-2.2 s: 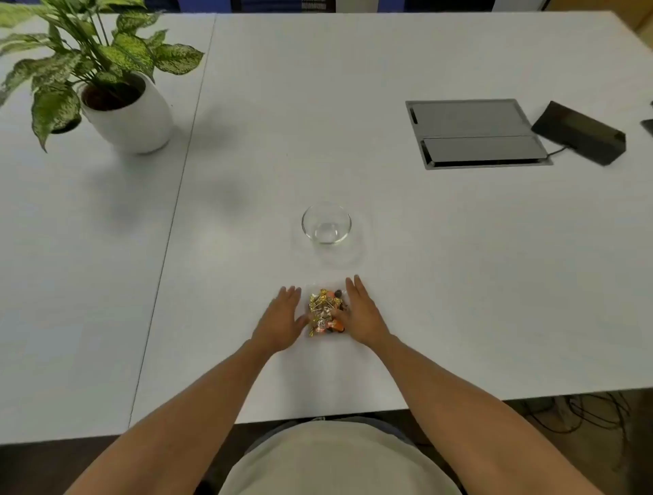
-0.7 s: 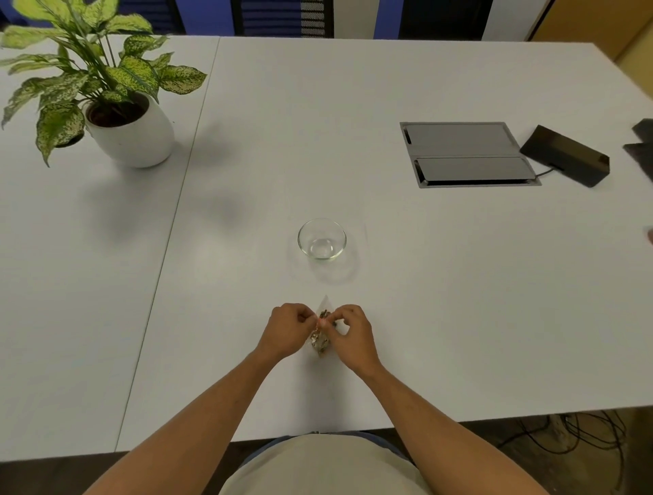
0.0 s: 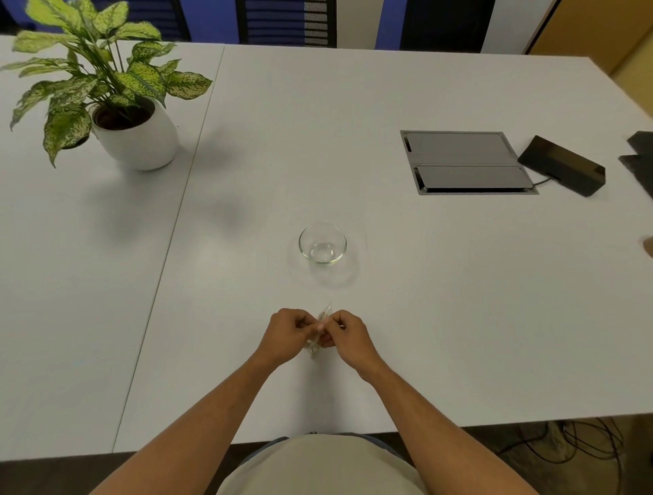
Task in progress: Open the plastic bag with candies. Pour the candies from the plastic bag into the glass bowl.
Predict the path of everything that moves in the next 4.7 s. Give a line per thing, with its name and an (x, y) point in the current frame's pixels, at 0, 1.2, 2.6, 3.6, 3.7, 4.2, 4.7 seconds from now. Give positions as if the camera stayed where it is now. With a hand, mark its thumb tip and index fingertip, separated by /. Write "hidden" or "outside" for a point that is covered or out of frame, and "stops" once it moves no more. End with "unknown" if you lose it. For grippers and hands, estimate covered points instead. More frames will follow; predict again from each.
clear plastic zip bag: (320, 331) (328, 303) (363, 257) (327, 233) (332, 230) (338, 255) (331, 277)
bunch of gold and orange wrapped candies: (317, 339) (324, 302) (362, 257) (321, 262) stops
left hand: (321, 326)/(319, 332) (315, 292)/(315, 297) (309, 251)/(296, 242) (308, 264)/(296, 257) (307, 259)/(294, 256) (312, 255)/(315, 262) (305, 263)/(306, 271)
right hand: (328, 321)/(325, 330) (348, 305)/(340, 319) (377, 257)/(375, 255) (339, 228)/(343, 218) (344, 228)/(349, 220) (354, 253)/(354, 255) (352, 267)/(346, 275)

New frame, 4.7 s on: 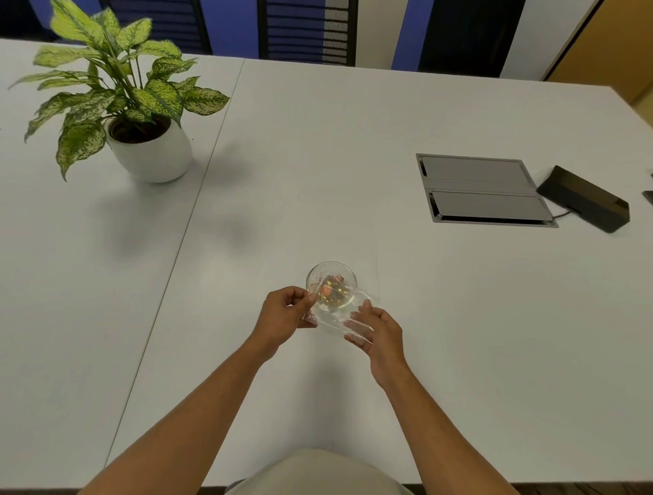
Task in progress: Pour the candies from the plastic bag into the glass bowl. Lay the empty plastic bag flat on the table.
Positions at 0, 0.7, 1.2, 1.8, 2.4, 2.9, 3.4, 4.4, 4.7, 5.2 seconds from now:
clear plastic zip bag: (340, 312) (341, 332) (338, 328) (330, 334) (327, 337) (325, 345) (327, 341) (326, 347) stops
left hand: (314, 296)/(314, 305) (320, 312)/(316, 319) (321, 309)/(318, 313) (311, 308)/(310, 313) (321, 311)/(324, 313) (322, 318)/(324, 317) (322, 315)/(324, 315) (328, 319)/(329, 318) (326, 317)/(328, 319) (316, 319)/(323, 322)
right hand: (363, 303)/(356, 311) (361, 314)/(358, 307) (353, 305)/(351, 306) (350, 309)/(346, 310) (338, 312)/(335, 311) (336, 316)/(334, 314) (336, 313)/(334, 311) (330, 320)/(328, 317) (329, 320)/(329, 317) (343, 320)/(330, 321)

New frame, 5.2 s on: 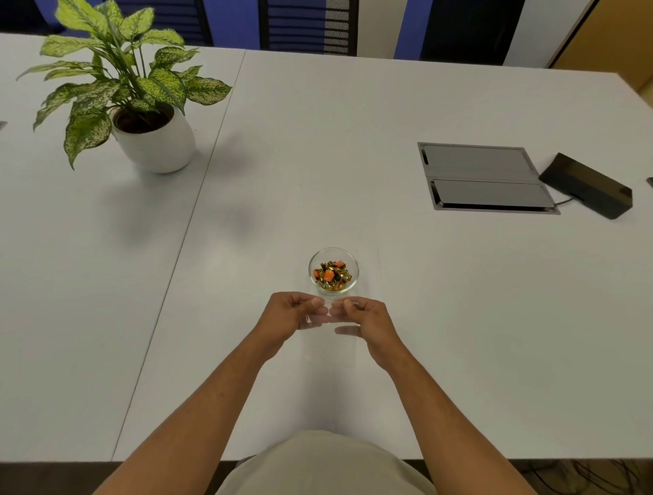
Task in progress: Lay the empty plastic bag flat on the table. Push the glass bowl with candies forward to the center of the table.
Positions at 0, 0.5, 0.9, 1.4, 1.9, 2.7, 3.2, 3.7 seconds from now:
clear plastic zip bag: (329, 335) (328, 335) (330, 345) (334, 353) (334, 356) (334, 356) hidden hidden
small glass bowl: (334, 270) (334, 270) (334, 270) (334, 270) (334, 270) (337, 220) (333, 161) (333, 151)
bunch of gold and orange wrapped candies: (333, 276) (333, 276) (333, 276) (333, 276) (333, 276) (335, 223) (333, 164) (332, 154)
left hand: (318, 300)/(325, 303) (311, 306)/(322, 310) (313, 319)/(307, 326) (305, 325)/(310, 327) (308, 279)/(302, 273) (320, 220)/(319, 211) (319, 164)/(321, 159) (321, 151)/(320, 147)
right hand: (345, 301)/(332, 302) (349, 309)/(335, 311) (349, 323)/(345, 322) (356, 327)/(349, 325) (365, 287)/(366, 281) (355, 225)/(355, 219) (349, 162)/(349, 160) (348, 149)/(349, 150)

